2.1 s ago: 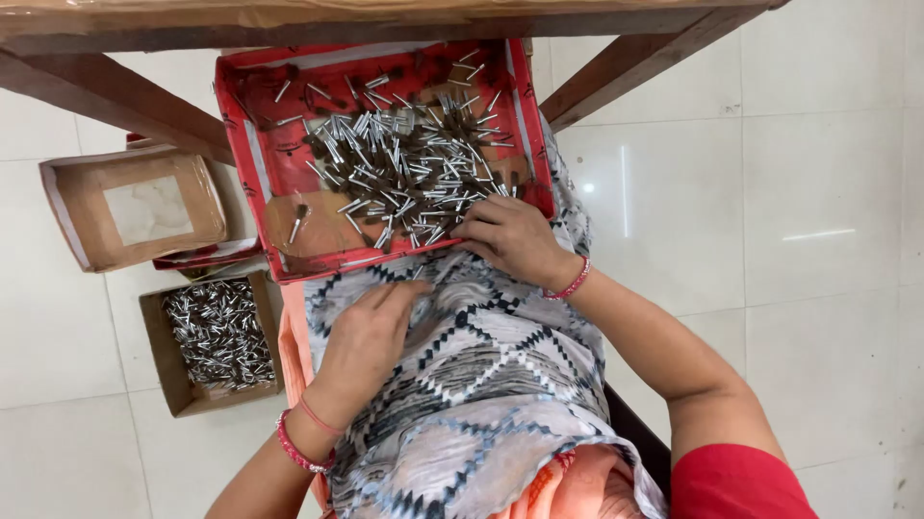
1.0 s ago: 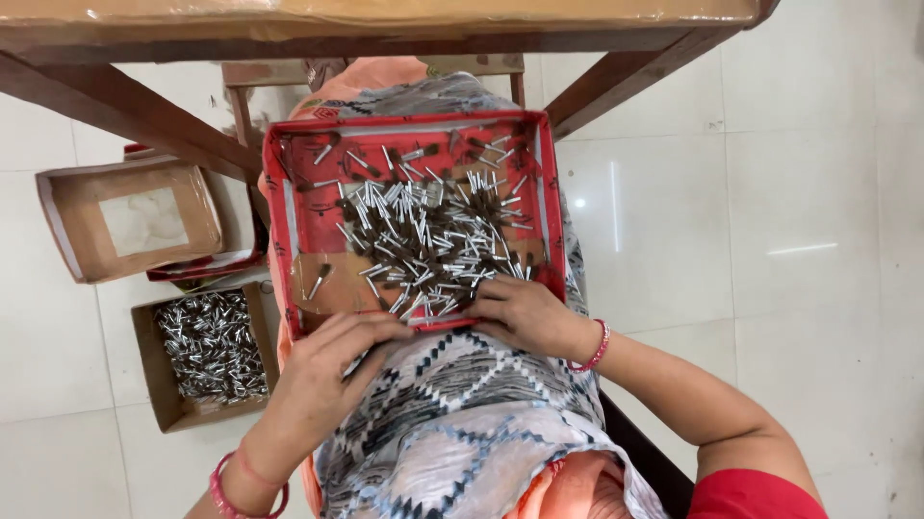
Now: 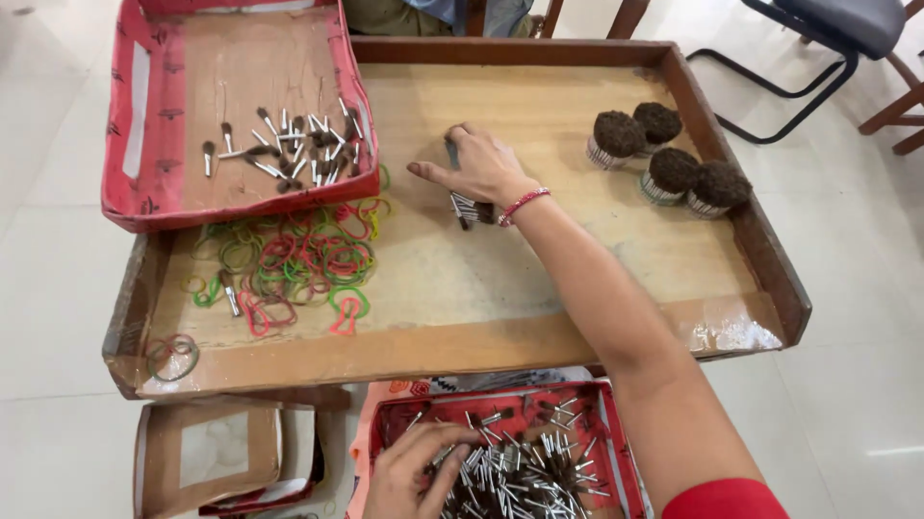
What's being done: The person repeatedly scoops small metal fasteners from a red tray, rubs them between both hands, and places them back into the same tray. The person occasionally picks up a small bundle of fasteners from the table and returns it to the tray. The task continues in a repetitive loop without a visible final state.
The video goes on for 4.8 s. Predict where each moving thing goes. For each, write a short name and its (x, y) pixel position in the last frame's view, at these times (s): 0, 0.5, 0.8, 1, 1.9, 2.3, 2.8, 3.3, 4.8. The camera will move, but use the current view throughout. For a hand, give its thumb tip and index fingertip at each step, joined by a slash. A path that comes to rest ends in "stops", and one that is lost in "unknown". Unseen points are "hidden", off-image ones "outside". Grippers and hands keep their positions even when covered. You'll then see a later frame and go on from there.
bundle of metal brush tips: (472, 209) (488, 283) (500, 291) (496, 293) (477, 280) (473, 279) (506, 322) (523, 395) (492, 471)
bundle of metal brush tips: (455, 153) (482, 226) (492, 234) (495, 230) (487, 250) stops
left hand: (460, 451)/(468, 437) (464, 314)/(459, 298) (461, 311)/(457, 294) (443, 310)/(434, 290) (437, 310)/(436, 296) (452, 323)/(436, 282) (515, 365)/(525, 290) (531, 425)/(553, 362) (448, 434)/(461, 400)
right hand: (412, 170)/(453, 147) (467, 241)/(482, 193) (493, 314)/(499, 248) (484, 313)/(494, 244) (477, 299)/(474, 262) (473, 296)/(473, 264) (475, 300)/(469, 268) (488, 353)/(476, 334) (504, 417)/(474, 419)

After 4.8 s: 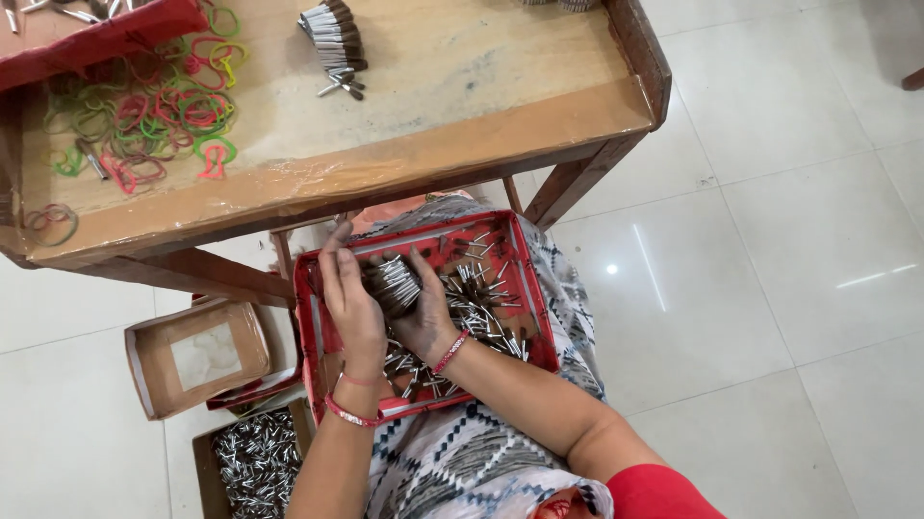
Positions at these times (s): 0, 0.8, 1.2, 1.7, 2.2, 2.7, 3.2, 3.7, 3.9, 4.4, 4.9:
bundle of metal brush tips: (393, 284) hidden hidden hidden hidden hidden hidden (424, 284) (430, 282) (429, 279) (420, 284)
left hand: (337, 251)/(355, 225) (409, 265)/(408, 239) (411, 266)/(408, 240) (415, 270)/(411, 243) (420, 266)/(415, 238) (426, 262)/(419, 237) (435, 264)/(424, 234) (386, 257)/(388, 232) (374, 283)/(370, 263) (417, 314)/(410, 307) (420, 309)/(412, 301)
right hand: (416, 247)/(386, 253) (421, 260)/(395, 261) (422, 256)/(391, 250) (429, 264)/(405, 245) (433, 254)/(408, 242) (439, 251)/(413, 237) (436, 256)/(396, 244) (442, 255)/(410, 245) (446, 252)/(418, 246) (459, 243)/(421, 247) (437, 253)/(413, 253)

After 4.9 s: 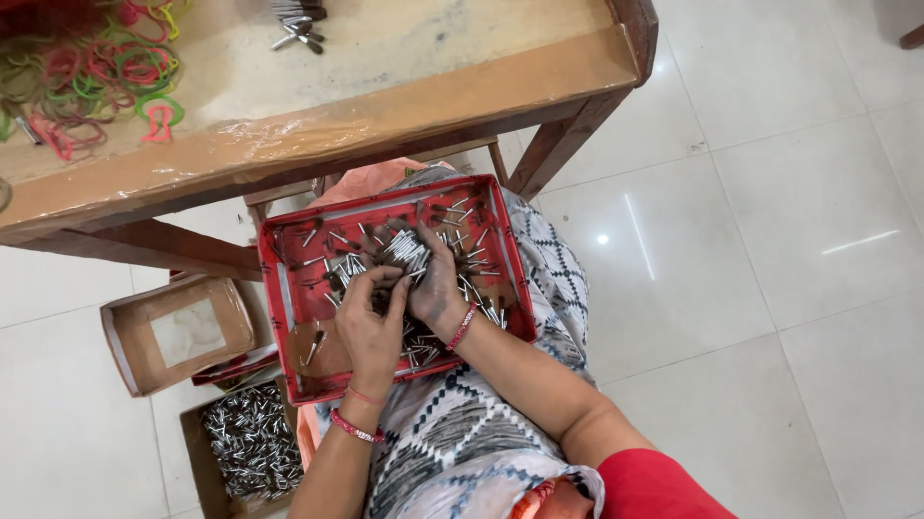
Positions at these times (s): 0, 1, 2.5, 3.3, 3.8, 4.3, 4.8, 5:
left hand: (404, 281)/(395, 273) (338, 246)/(346, 219) (431, 240)/(423, 210) (407, 223)/(394, 197) (415, 231)/(403, 203) (400, 226)/(392, 201) (412, 231)/(402, 201) (415, 230)/(404, 201)
right hand: (422, 223)/(396, 223) (416, 232)/(388, 237) (444, 232)/(416, 210) (447, 239)/(419, 239) (433, 243)/(411, 232) (428, 246)/(404, 242) (422, 237)/(394, 233) (428, 231)/(401, 223)

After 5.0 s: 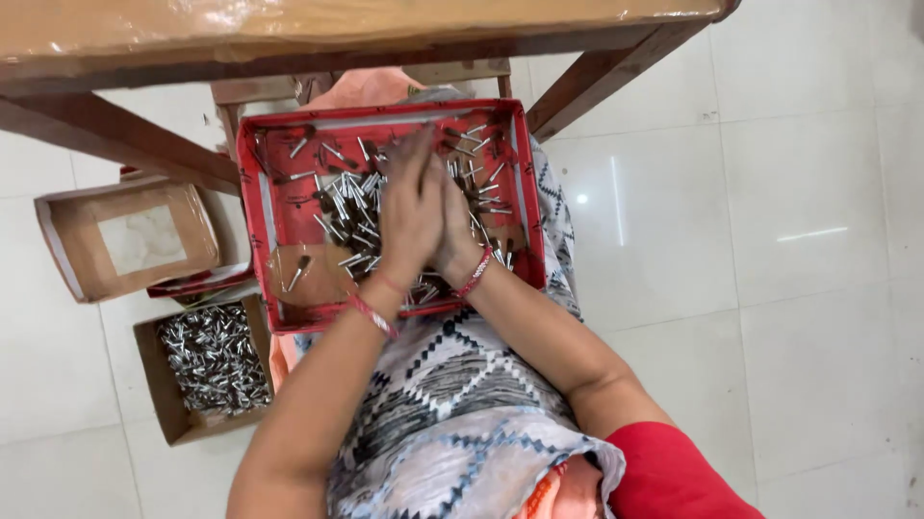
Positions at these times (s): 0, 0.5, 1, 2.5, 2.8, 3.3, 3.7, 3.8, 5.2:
left hand: (427, 158)/(417, 122) (427, 159)/(420, 127) (437, 166)/(426, 129) (482, 184)/(474, 149) (462, 169)/(458, 134) (461, 164)/(456, 130) (462, 173)/(460, 139) (453, 165)/(452, 134) (475, 186)/(469, 151)
right hand: (438, 162)/(407, 149) (440, 166)/(413, 146) (446, 165)/(414, 146) (490, 181)/(453, 153) (480, 180)/(446, 167) (479, 171)/(442, 161) (476, 172)/(438, 149) (471, 176)/(437, 165) (479, 171)/(438, 145)

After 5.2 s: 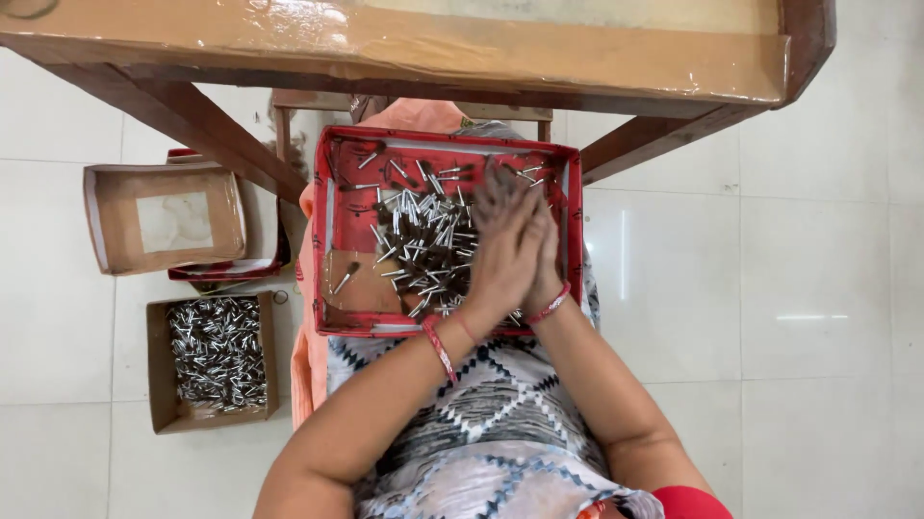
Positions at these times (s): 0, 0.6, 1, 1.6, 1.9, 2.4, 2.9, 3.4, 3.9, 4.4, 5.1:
left hand: (532, 214)/(529, 180) (524, 200)/(527, 175) (539, 220)/(541, 192) (534, 207)/(535, 176) (522, 199)/(529, 172) (520, 197)/(525, 173) (516, 193)/(518, 164) (510, 197)/(511, 164) (513, 194)/(515, 164) (505, 200)/(511, 169) (489, 242)/(528, 175)
right hand: (538, 201)/(500, 170) (554, 202)/(511, 187) (534, 216)/(504, 184) (560, 199)/(507, 180) (553, 201)/(504, 184) (551, 203)/(503, 191) (552, 200)/(510, 189) (545, 201)/(501, 190) (550, 198)/(507, 192) (539, 197)/(487, 184) (564, 242)/(495, 200)

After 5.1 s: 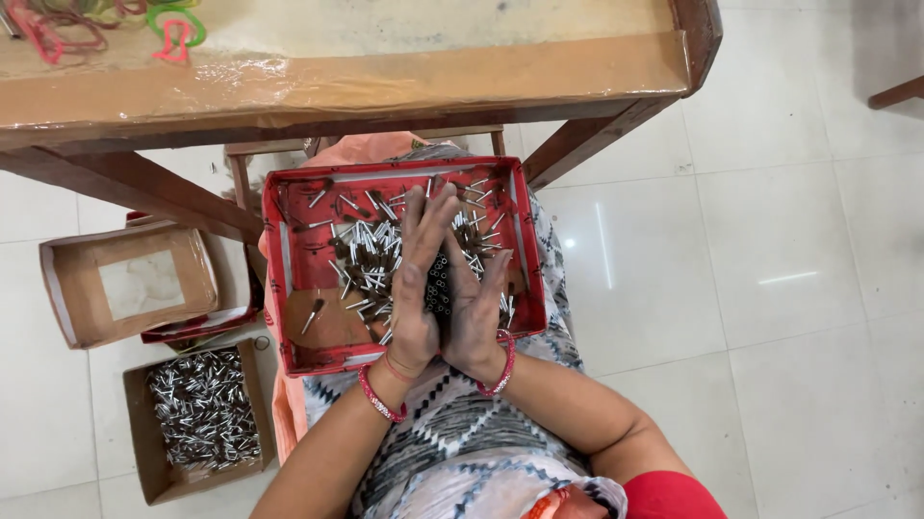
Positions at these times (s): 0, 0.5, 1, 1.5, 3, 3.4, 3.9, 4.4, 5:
left hand: (421, 269)/(455, 200) (442, 221)/(447, 189) (461, 211)/(458, 180) (463, 201)/(460, 170) (485, 199)/(492, 172) (464, 189)/(466, 162) (465, 184)/(468, 159) (387, 212)/(396, 189) outside
right hand: (507, 257)/(441, 226) (478, 223)/(447, 213) (488, 205)/(444, 199) (493, 189)/(447, 196) (490, 179)/(442, 183) (487, 180)/(441, 184) (490, 190)/(444, 185) (443, 199)/(435, 145) outside

